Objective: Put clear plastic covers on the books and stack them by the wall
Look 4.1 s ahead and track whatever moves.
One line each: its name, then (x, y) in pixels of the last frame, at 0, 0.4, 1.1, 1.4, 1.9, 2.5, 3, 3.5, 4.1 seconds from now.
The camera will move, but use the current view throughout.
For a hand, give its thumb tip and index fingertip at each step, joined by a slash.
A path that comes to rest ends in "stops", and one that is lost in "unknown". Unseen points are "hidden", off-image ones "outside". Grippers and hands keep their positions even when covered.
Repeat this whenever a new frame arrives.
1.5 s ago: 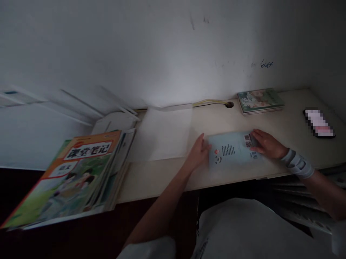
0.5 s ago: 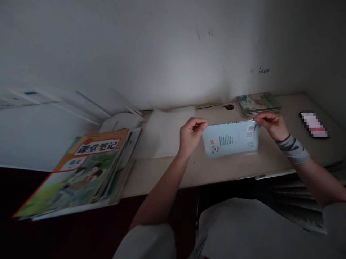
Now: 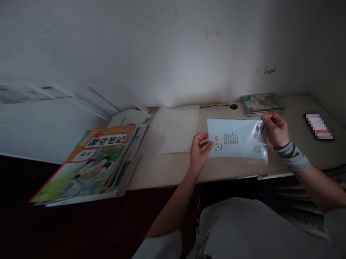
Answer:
light blue picture book: (237, 139) (242, 138) (234, 153) (236, 150) (239, 143) (239, 141) (232, 147) (233, 143) (238, 134)
clear plastic book cover: (238, 143) (243, 144) (235, 159) (236, 159) (239, 157) (240, 155) (234, 159) (234, 152) (238, 140)
left hand: (213, 144)/(206, 136) (220, 143)/(219, 139) (220, 150)/(220, 155) (210, 148)/(218, 152) (218, 164)/(215, 160) (228, 173)/(226, 160) (216, 184)/(214, 190) (219, 135)/(218, 137) (214, 135)/(220, 137)
right hand: (264, 116)/(264, 120) (264, 112)/(265, 117) (253, 162)/(244, 159) (259, 149)/(253, 146) (247, 121)/(244, 113) (241, 162)/(235, 155) (236, 169)/(230, 163) (235, 168)/(229, 161) (241, 155)/(233, 147)

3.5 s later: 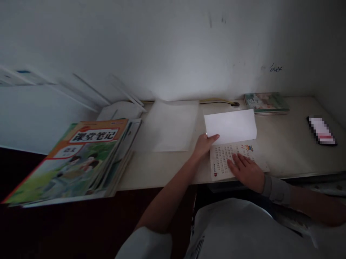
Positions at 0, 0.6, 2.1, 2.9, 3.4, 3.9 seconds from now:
light blue picture book: (234, 144) (240, 135) (229, 142) (230, 141) (230, 142) (230, 144)
clear plastic book cover: (235, 153) (240, 141) (230, 147) (231, 144) (231, 147) (231, 149)
left hand: (220, 135)/(218, 136) (215, 135)/(221, 137) (207, 126)/(206, 124) (215, 131)/(216, 126) (205, 122)/(211, 126) (207, 123)/(210, 129)
right hand: (235, 170)/(229, 163) (242, 157)/(234, 148) (234, 165)/(224, 159) (249, 126)/(252, 130) (250, 124)/(250, 124) unknown

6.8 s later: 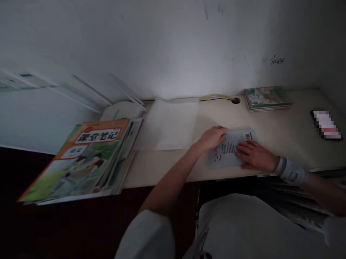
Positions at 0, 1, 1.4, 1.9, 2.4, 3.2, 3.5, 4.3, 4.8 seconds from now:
light blue picture book: (234, 147) (236, 119) (232, 123) (245, 145) (251, 144) (255, 146) (241, 146) (241, 148) (245, 150)
clear plastic book cover: (234, 155) (247, 119) (232, 125) (252, 145) (257, 144) (256, 140) (227, 145) (226, 150) (229, 152)
left hand: (227, 137)/(227, 137) (218, 115)/(218, 115) (217, 128)/(218, 125) (229, 153)/(234, 152) (235, 153)/(241, 150) (239, 152)/(246, 152) (176, 123)/(199, 118) (220, 158)/(214, 142) (224, 160)/(215, 143)
right hand: (242, 167)/(236, 155) (263, 136)/(253, 125) (256, 125)/(250, 124) (263, 135)/(263, 124) (264, 140)/(260, 140) (271, 132)/(261, 130) (220, 163)/(212, 145) (212, 136)/(211, 125) (221, 160)/(224, 152)

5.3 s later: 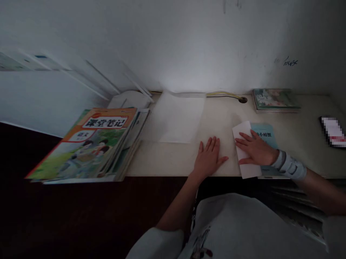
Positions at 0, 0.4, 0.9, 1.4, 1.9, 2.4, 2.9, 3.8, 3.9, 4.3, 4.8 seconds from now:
light blue picture book: (256, 150) (252, 150) (247, 149) (248, 149) (245, 148) (247, 150) (248, 153) (245, 151) (245, 152) (253, 152) (250, 146)
clear plastic book cover: (238, 150) (236, 150) (231, 149) (234, 149) (231, 148) (232, 149) (233, 152) (228, 150) (227, 150) (236, 152) (235, 156)
left hand: (226, 157)/(219, 140) (226, 157)/(219, 140) (228, 162)/(222, 143) (229, 163)/(223, 143) (225, 157)/(219, 139) (224, 157)/(220, 141) (225, 158)/(220, 140) (218, 156)/(213, 139) (211, 154)/(206, 138) (222, 161)/(217, 145) (219, 161)/(215, 145)
right hand: (238, 163)/(234, 145) (226, 160)/(228, 150) (223, 169)/(221, 154) (235, 174)/(231, 164) (226, 165)/(226, 141) (228, 149)/(232, 135) (231, 127)/(233, 128) (225, 161)/(234, 140) (226, 161)/(235, 141) (237, 151)/(244, 131) (232, 154)/(231, 134)

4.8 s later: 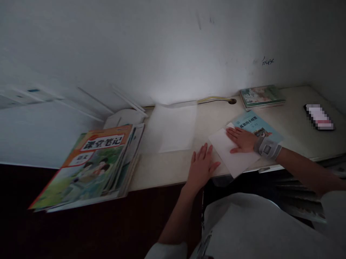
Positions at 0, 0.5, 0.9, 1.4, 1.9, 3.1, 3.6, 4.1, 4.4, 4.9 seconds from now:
light blue picture book: (244, 142) (243, 146) (225, 140) (224, 130) (224, 130) (222, 125) (222, 119) (224, 128) (227, 129) (228, 138)
clear plastic book cover: (232, 153) (232, 157) (224, 153) (226, 145) (228, 144) (221, 118) (220, 111) (223, 120) (227, 128) (230, 150)
left hand: (217, 160)/(211, 146) (220, 159)/(218, 145) (213, 171)/(209, 156) (220, 178)/(219, 158) (216, 169)/(218, 165) (190, 113)/(192, 104) (218, 118)/(202, 106) (206, 123)/(208, 126) (211, 132)/(210, 129) (213, 152)/(217, 144)
right hand: (229, 152)/(225, 134) (234, 147)/(235, 132) (230, 139)/(224, 129) (244, 162)/(235, 146) (254, 166)/(245, 153) (241, 115)/(241, 115) (235, 106)/(236, 114) (246, 115)/(241, 120) (245, 123)/(240, 124) (248, 142)/(241, 138)

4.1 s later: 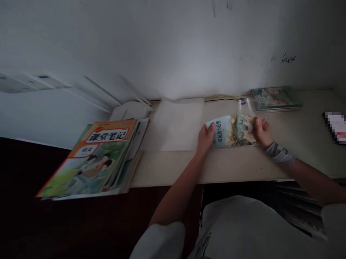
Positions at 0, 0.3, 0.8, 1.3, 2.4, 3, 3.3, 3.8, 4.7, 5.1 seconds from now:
light blue picture book: (231, 132) (235, 133) (236, 142) (235, 128) (235, 128) (236, 129) (235, 127) stops
clear plastic book cover: (231, 122) (235, 133) (237, 156) (235, 124) (235, 118) (237, 144) (238, 143) (236, 141) stops
left hand: (213, 125)/(215, 127) (217, 136)/(216, 131) (218, 156)/(223, 148) (226, 130)/(226, 117) (211, 120)/(211, 116) (214, 159)/(218, 158) (216, 158)/(217, 158) (217, 150)/(216, 153) (235, 158)/(239, 153) (214, 162)/(221, 156)
right hand: (257, 120)/(251, 124) (256, 129)/(250, 129) (257, 150)/(250, 144) (241, 124)/(245, 110) (256, 112)/(261, 104) (261, 155)/(257, 153) (262, 152)/(258, 152) (257, 144)/(262, 149) (244, 158)/(239, 154) (270, 156)/(261, 151)

